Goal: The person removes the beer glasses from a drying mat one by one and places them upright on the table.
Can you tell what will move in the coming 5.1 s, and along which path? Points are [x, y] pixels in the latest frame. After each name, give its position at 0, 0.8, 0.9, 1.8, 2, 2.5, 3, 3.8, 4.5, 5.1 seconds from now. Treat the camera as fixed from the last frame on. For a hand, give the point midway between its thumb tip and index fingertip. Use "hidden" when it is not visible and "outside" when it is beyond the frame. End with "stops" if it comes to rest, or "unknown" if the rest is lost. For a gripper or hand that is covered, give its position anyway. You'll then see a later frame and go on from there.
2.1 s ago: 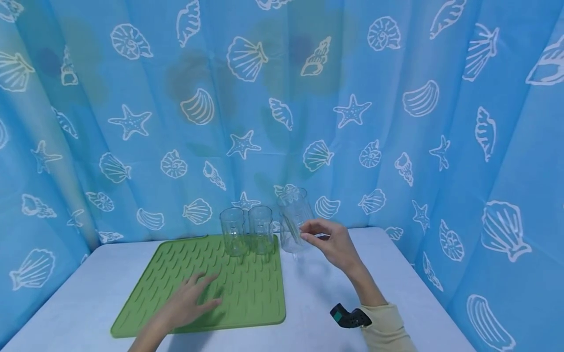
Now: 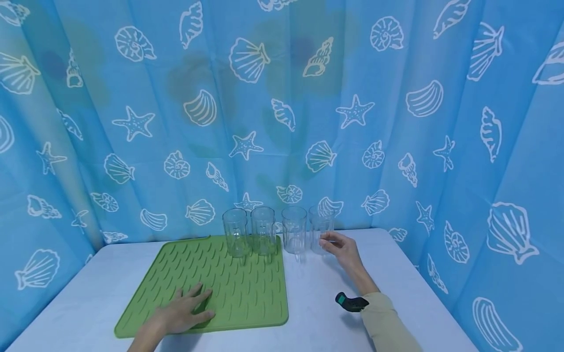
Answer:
right hand: [323, 237] [327, 236] [328, 237] [313, 236] [306, 241] [291, 255] [283, 260] [273, 247] [266, 237] [264, 242]

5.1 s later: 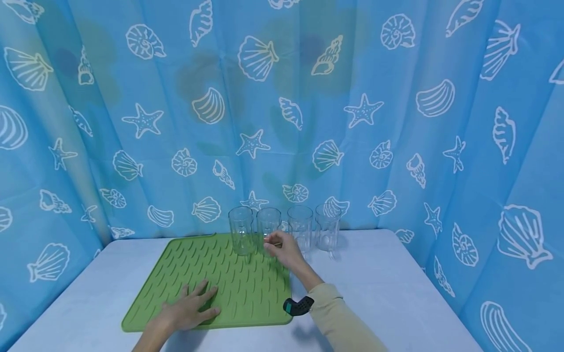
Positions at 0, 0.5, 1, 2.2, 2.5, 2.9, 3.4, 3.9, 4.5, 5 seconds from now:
clear glass beer mug: [270, 232] [270, 235] [272, 237] [278, 229] [279, 229] [280, 228] [277, 225] [279, 221] [279, 217] [279, 216]
right hand: [270, 240] [271, 244] [275, 246] [282, 242] [283, 241] [284, 238] [284, 236] [286, 233] [290, 228] [293, 225]

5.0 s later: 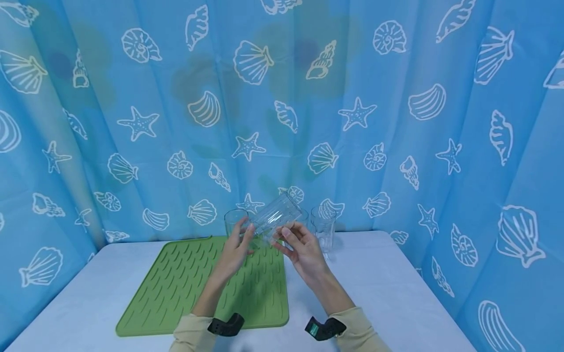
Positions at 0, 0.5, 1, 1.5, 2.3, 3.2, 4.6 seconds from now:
clear glass beer mug: [275, 218] [272, 219] [268, 221] [262, 223] [260, 233] [261, 238] [266, 237]
right hand: [289, 227] [287, 228] [284, 230] [288, 231] [279, 239] [271, 254] [276, 258]

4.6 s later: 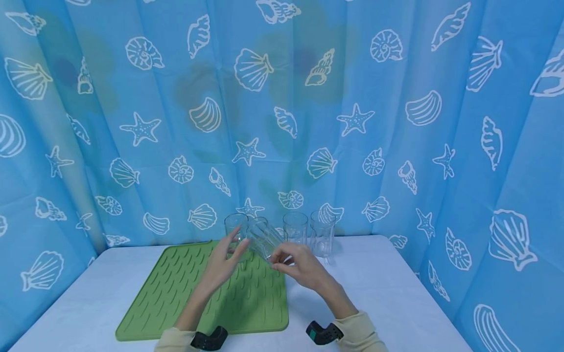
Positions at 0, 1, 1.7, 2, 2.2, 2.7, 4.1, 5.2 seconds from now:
clear glass beer mug: [266, 241] [277, 244] [286, 251] [289, 252] [292, 252] [296, 254] [300, 263] [298, 261]
left hand: [250, 230] [217, 283] unknown
right hand: [276, 261] [286, 264] [294, 272] [297, 272] [298, 271] [302, 271] [306, 280] [311, 266]

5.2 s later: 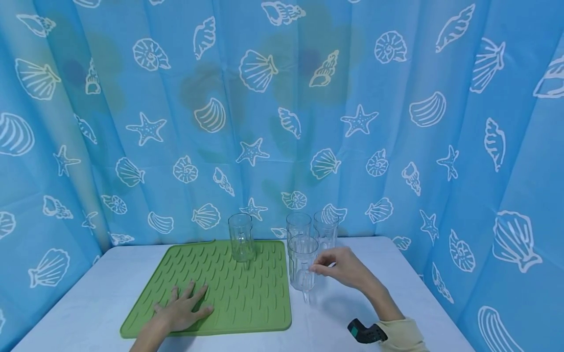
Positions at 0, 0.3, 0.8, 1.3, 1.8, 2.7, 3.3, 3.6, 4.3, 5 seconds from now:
right hand: [314, 266] [311, 263] [290, 267] [279, 282] [267, 280] [253, 267] [250, 249] [249, 248] [248, 252] [250, 254]

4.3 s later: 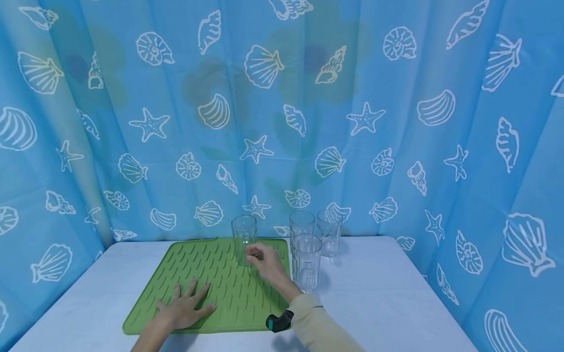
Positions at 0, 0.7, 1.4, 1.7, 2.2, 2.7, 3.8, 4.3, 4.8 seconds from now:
clear glass beer mug: [245, 241] [248, 242] [254, 240] [262, 235] [273, 230] [278, 229] [284, 221] stops
right hand: [251, 250] [254, 253] [261, 256] [268, 255] [277, 249] [282, 245] [293, 235] [295, 230] [301, 225]

